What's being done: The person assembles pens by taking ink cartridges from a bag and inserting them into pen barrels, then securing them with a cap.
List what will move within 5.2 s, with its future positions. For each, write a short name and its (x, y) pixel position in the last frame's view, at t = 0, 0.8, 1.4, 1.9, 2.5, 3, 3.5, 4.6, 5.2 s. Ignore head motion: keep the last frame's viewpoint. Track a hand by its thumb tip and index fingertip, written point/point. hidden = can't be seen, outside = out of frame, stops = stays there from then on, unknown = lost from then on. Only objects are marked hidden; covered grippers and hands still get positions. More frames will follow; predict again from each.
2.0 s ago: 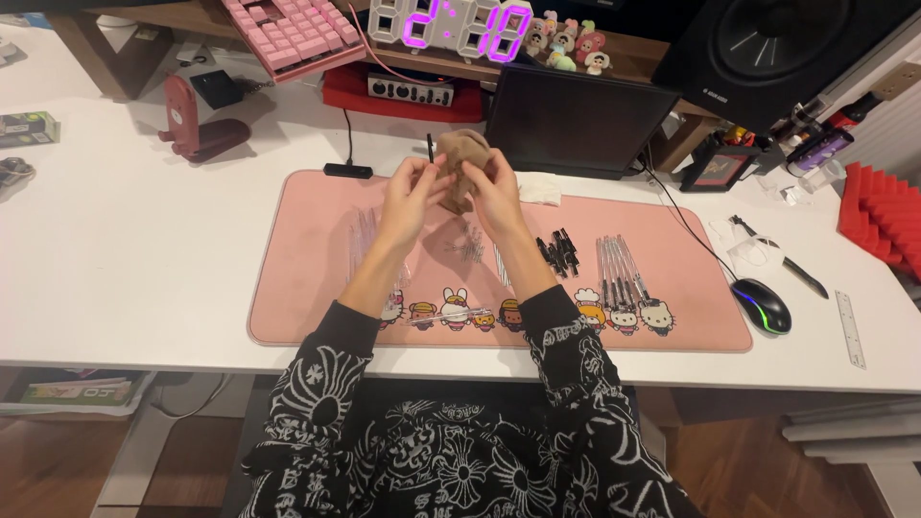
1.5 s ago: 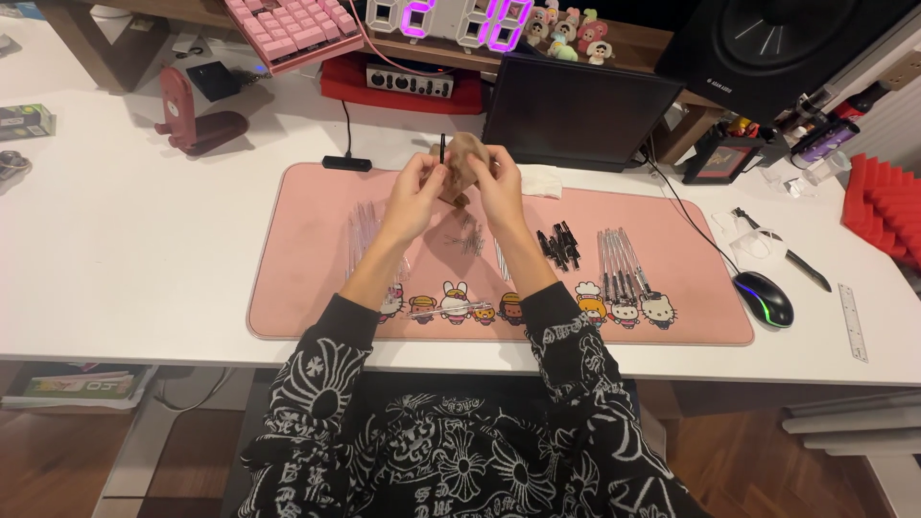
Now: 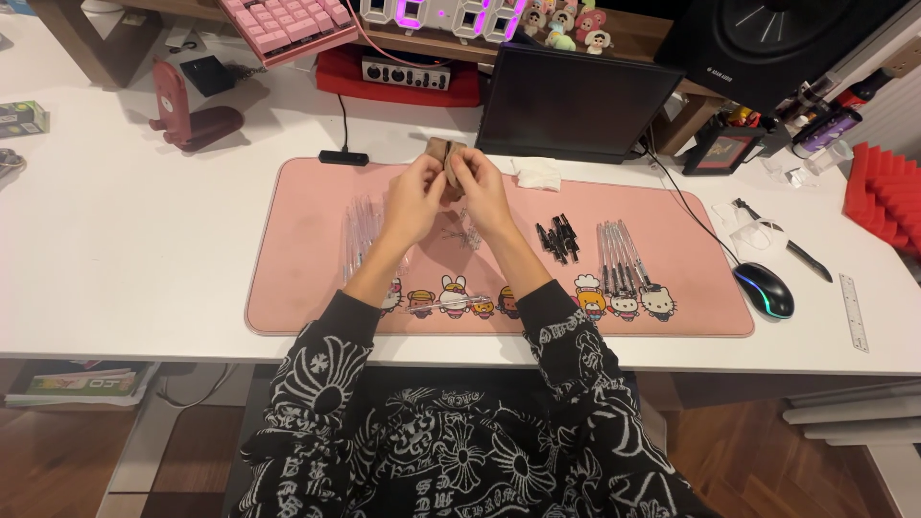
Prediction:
left hand: (447, 178)/(449, 176) (451, 189)/(451, 184) (446, 173)/(447, 170) (441, 170)/(442, 165) stops

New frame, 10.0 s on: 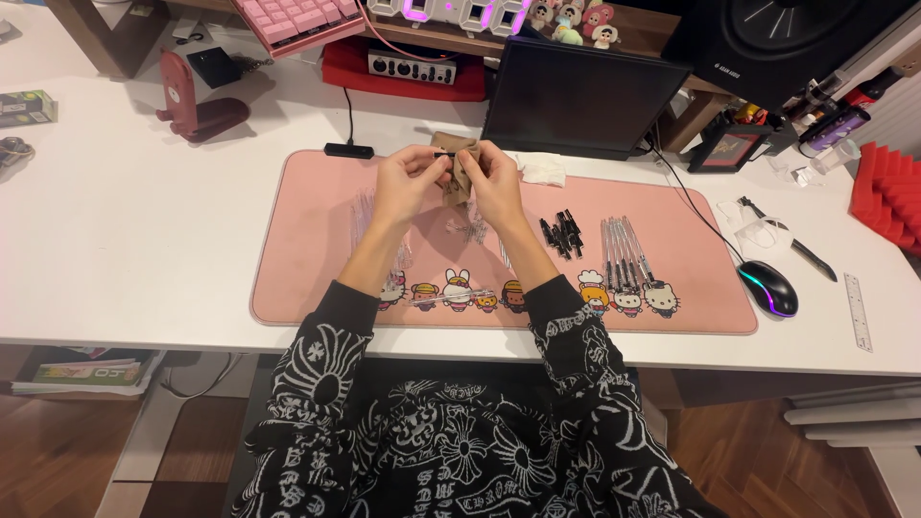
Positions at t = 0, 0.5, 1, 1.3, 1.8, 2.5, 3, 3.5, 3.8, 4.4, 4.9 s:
black pen grip piece: (445, 154) (445, 157) (444, 152) (441, 150) (422, 144) (450, 166) stops
left hand: (448, 159)/(445, 151) (448, 161)/(445, 151) (442, 154)/(441, 145) (442, 152)/(440, 143) (430, 143)/(430, 136) (453, 174)/(448, 166) (450, 161)/(455, 183) (453, 164)/(453, 183) (458, 169)/(451, 180) (446, 158)/(455, 183) (451, 161)/(458, 182)

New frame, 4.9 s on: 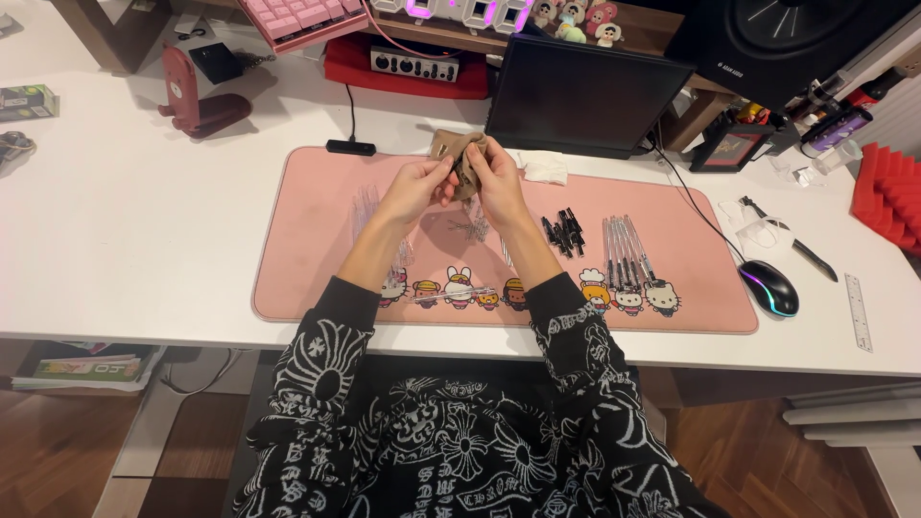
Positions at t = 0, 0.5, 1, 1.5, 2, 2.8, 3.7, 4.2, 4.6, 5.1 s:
black pen grip piece: (458, 161) (457, 163) (456, 163) (457, 161) (456, 158) (447, 144) (454, 150) (430, 137) (457, 151) (451, 156)
left hand: (453, 158)/(460, 179) (455, 160)/(457, 174) (449, 151)/(458, 172) (452, 158)/(456, 173) (457, 165)/(450, 164) (449, 151)/(446, 140) (450, 151)/(454, 146) (434, 139)/(437, 135) (451, 156)/(453, 157) (451, 160)/(453, 159)

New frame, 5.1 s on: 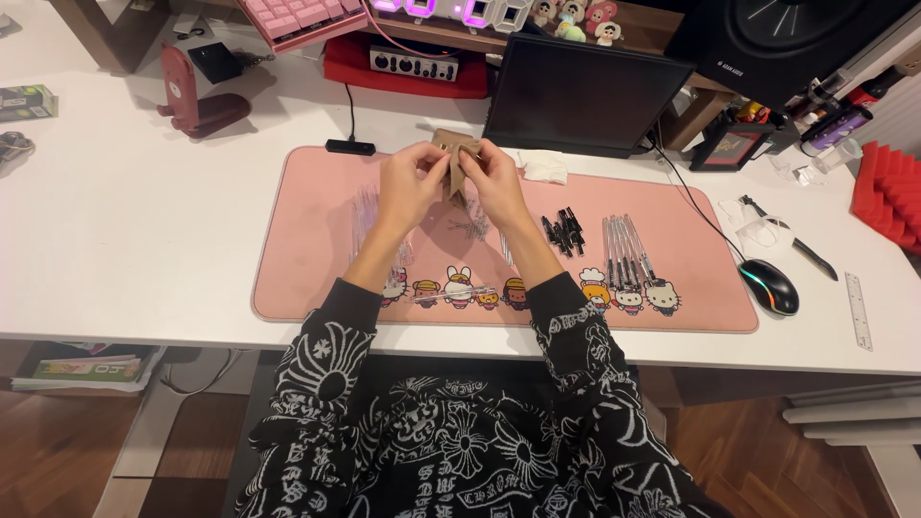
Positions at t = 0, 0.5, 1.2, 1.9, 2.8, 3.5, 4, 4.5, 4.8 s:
tan cloth: (456, 164) (457, 164) (457, 163) (457, 164) (460, 143) (469, 154) stops
black pen grip piece: (452, 155) hidden hidden hidden (440, 139) (468, 146) (503, 157) stops
clear pen barrel: (458, 291) (458, 291) (458, 291) (458, 291) (458, 291) (458, 291) (458, 274) (459, 255) (460, 243)
left hand: (452, 159)/(453, 158) (451, 161)/(451, 163) (452, 159)/(451, 164) (453, 154)/(448, 164) (424, 137)/(429, 152) (456, 149)/(462, 163) (497, 303)/(498, 277) (494, 290)/(483, 278) (494, 213)/(496, 206)
right hand: (460, 152)/(457, 146) (464, 147)/(455, 147) (466, 149)/(458, 150) (462, 150)/(463, 148) (486, 143)/(496, 121) (453, 158)/(452, 148) (511, 145)/(512, 147) (521, 144)/(517, 141) (524, 144)/(523, 132)

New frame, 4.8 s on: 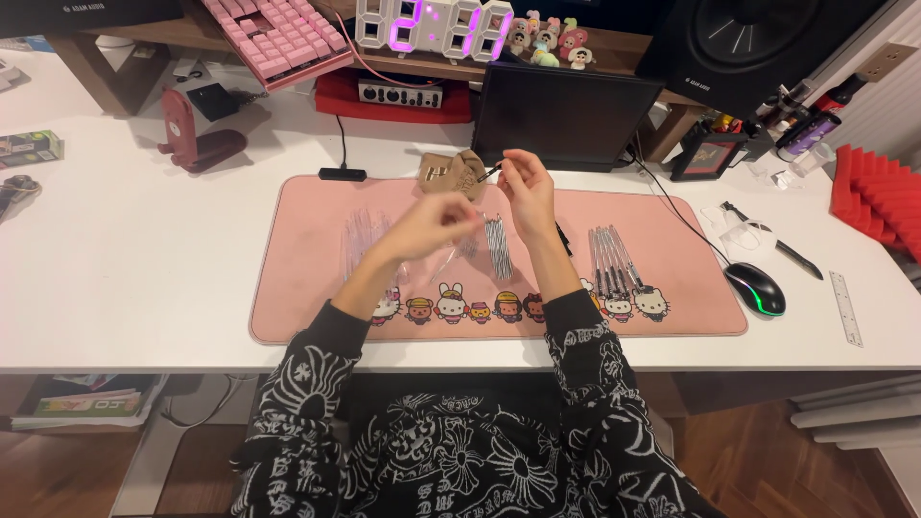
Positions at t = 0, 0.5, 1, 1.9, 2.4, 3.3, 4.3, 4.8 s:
black pen grip piece: (491, 171) (487, 179) (481, 180) (473, 187) (463, 191) (459, 190) (456, 187) (459, 203)
clear pen barrel: (448, 259) (441, 237) (444, 236) (443, 242) (438, 239) stops
left hand: (479, 229)/(481, 222) (460, 200)/(462, 197) (463, 209)/(466, 204) (466, 204)/(468, 202) (462, 199)/(464, 196) (461, 197)/(462, 193) (459, 191)/(458, 185) (462, 195)/(467, 195)
right hand: (505, 162)/(504, 151) (498, 160)/(498, 154) (489, 164)/(489, 159) (480, 171)/(482, 166) (466, 181)/(466, 174) (464, 183)/(460, 181) (466, 182)/(459, 167) (462, 183)/(458, 182)

